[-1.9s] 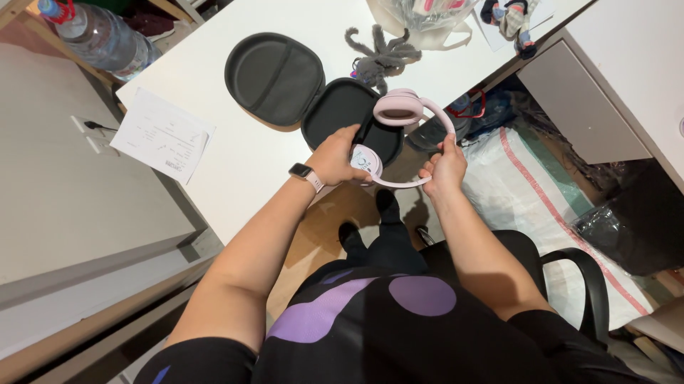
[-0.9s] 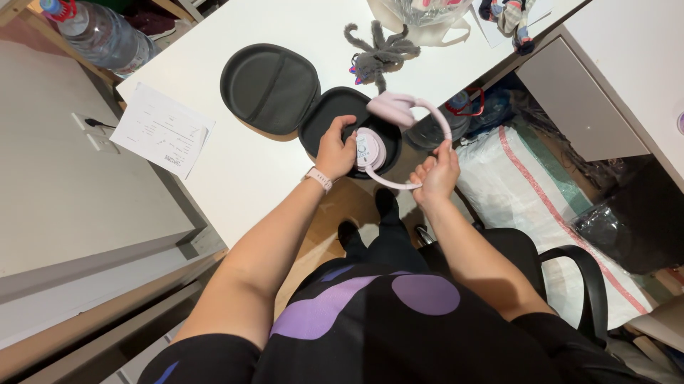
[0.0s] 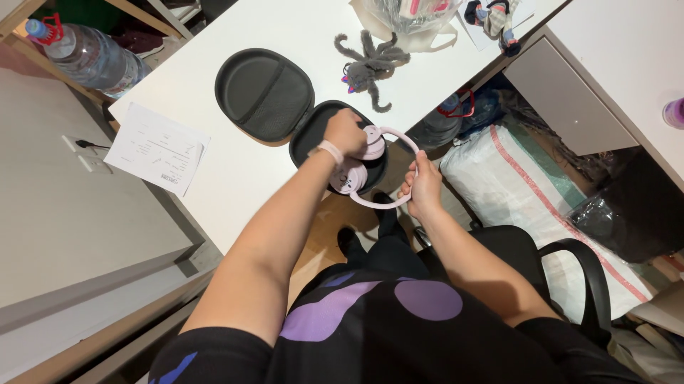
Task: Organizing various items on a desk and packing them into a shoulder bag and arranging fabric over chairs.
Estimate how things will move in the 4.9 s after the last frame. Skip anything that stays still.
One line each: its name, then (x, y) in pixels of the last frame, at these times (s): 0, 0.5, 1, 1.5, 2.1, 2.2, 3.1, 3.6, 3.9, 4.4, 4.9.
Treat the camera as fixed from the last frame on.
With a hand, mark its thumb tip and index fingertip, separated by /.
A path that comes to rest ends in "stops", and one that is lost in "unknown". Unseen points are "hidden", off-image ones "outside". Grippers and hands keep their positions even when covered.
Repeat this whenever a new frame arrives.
pink headphones: (372, 165) (365, 160) (366, 156) (358, 157) (360, 155) (358, 152) (361, 150) (362, 151) (358, 153) (352, 148) (358, 146)
black headphone case: (301, 121) (315, 98) (314, 106) (301, 127) (318, 132) (317, 130) (322, 126) (320, 123) (314, 127) (315, 120) (322, 118)
left hand: (364, 135)/(357, 121) (383, 140)/(378, 125) (391, 152)/(385, 137) (382, 160)/(382, 139) (352, 170)/(349, 150) (350, 173)/(351, 144) (350, 173)/(324, 136) (354, 115)/(333, 132) (356, 131)/(344, 119) (351, 137)/(342, 109) (353, 151)/(348, 143)
right hand: (423, 151)/(414, 167) (417, 158)/(394, 174) (420, 152)/(379, 155) (405, 149)/(381, 148) (411, 148)/(397, 148) (408, 148)/(396, 149) (412, 146)/(398, 148) (412, 155)/(398, 148) (402, 158)/(392, 151) (391, 162)/(387, 156) (400, 155)/(395, 150)

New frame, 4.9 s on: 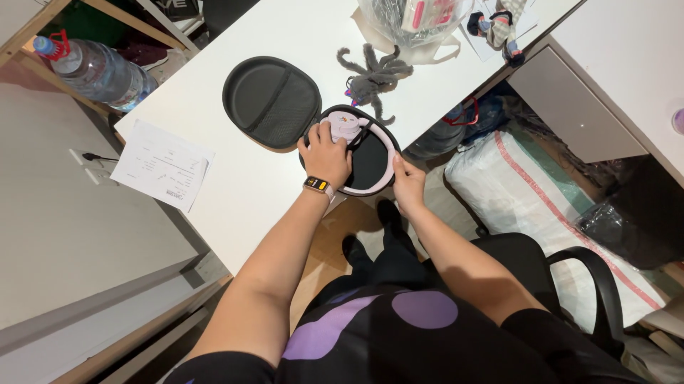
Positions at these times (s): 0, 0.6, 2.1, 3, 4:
pink headphones: (353, 149) (349, 140) (310, 172) (299, 165) (314, 172)
printed paper sheet: (161, 165) (161, 165) (161, 165) (188, 167) (203, 166)
left hand: (348, 155)/(342, 147) (319, 137)/(309, 122) (218, 168)/(193, 183) (246, 160)/(254, 155) (295, 189)/(292, 188)
right hand: (396, 157)/(391, 152) (387, 165)/(395, 146) (325, 163)/(313, 137) (315, 160)/(309, 133) (321, 165)/(313, 144)

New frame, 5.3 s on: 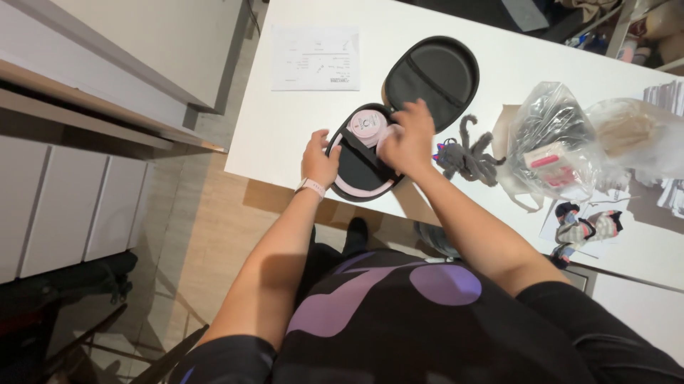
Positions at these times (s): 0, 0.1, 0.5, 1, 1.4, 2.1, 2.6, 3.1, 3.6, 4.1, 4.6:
black headphone case: (398, 115) (398, 115) (392, 114) (355, 135) (361, 138) (361, 133) (351, 129) (368, 135) (389, 145) (344, 95) (349, 109)
left hand: (337, 148)/(327, 132) (333, 146)/(318, 134) (329, 164)/(318, 168) (312, 133)/(308, 133) (320, 129)/(321, 132) (345, 130)/(320, 93) (330, 128)/(307, 81) (357, 142)/(351, 85) (387, 157)/(398, 110) (324, 109)/(348, 112) (334, 111)/(315, 84)
right hand: (393, 133)/(396, 119) (420, 122)/(443, 110) (433, 116)/(441, 113) (395, 175)/(384, 157) (380, 138)/(396, 115) (392, 152)/(421, 122) (408, 138)/(407, 147) (428, 134)/(433, 148) (398, 116)/(400, 126) (416, 119)/(408, 126) (417, 125)/(414, 139)

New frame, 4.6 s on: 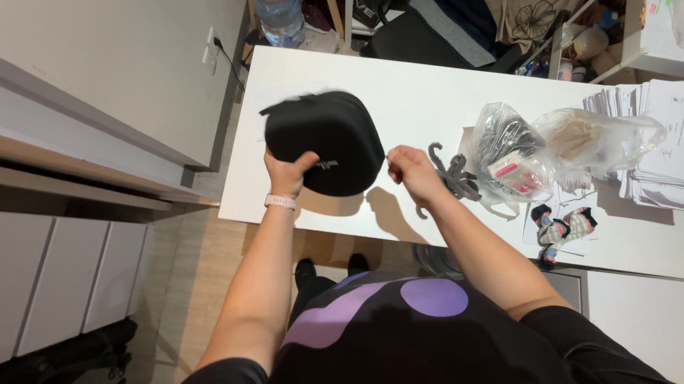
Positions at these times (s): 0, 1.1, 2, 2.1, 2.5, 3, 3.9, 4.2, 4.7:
black headphone case: (325, 143) (328, 177) (457, 255) (481, 278) (613, 382) outside outside outside outside
gray plush spider keychain: (454, 179) (432, 168) (503, 320) (520, 338) outside outside outside stops
left hand: (311, 148)/(291, 124) (333, 170)/(298, 154) (468, 250)/(454, 222) (494, 274)/(479, 245) outside/(628, 341) outside outside outside outside
right hand: (390, 152)/(390, 165) (415, 180)/(415, 158) (547, 334)/(536, 324) (566, 363)/(560, 354) outside outside outside outside outside

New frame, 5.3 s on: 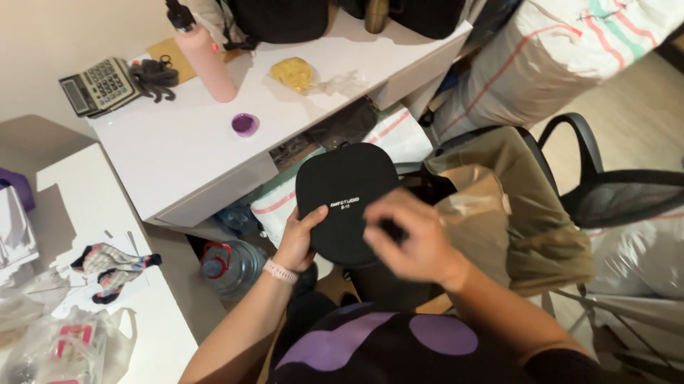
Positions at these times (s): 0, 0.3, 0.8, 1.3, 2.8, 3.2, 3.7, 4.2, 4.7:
black headphone case: (346, 204) (308, 201) (278, 180) (326, 155) (187, 157) (182, 139) (171, 150) stops
left hand: (323, 209)/(323, 194) (271, 200)/(270, 179) (226, 158)/(236, 138) (289, 130)/(298, 115) (149, 150)/(147, 152) (174, 140)/(146, 125) (229, 93)/(226, 84) (254, 67)/(253, 73) (261, 61)/(262, 65)
right hand: (370, 231)/(373, 217) (325, 317)/(338, 292) (257, 210)/(300, 200) (339, 127)/(370, 92) (180, 144)/(193, 138) (215, 115)/(215, 111) outside outside outside

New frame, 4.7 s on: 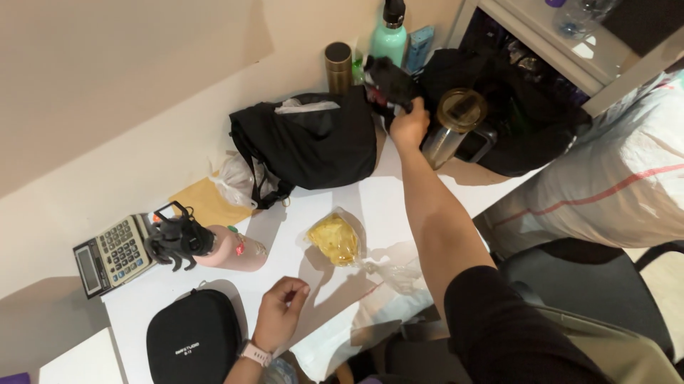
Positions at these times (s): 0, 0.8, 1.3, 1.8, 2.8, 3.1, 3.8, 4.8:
black plastic package with label: (391, 87) (342, 266) (287, 310) (98, 371) (180, 194) (179, 203) stops
black shoulder bag: (307, 140) (307, 140) (307, 140) (307, 140) (307, 140) (309, 150) (362, 156) outside
left hand: (306, 289)/(307, 291) (311, 358)/(285, 290) outside outside (146, 215)/(108, 212) (106, 247)/(69, 256) (283, 272)/(278, 243) outside
right hand: (402, 112)/(408, 99) (409, 292)/(414, 291) outside outside (314, 289)/(311, 277) (338, 149)/(369, 123) (400, 158)/(419, 147) outside

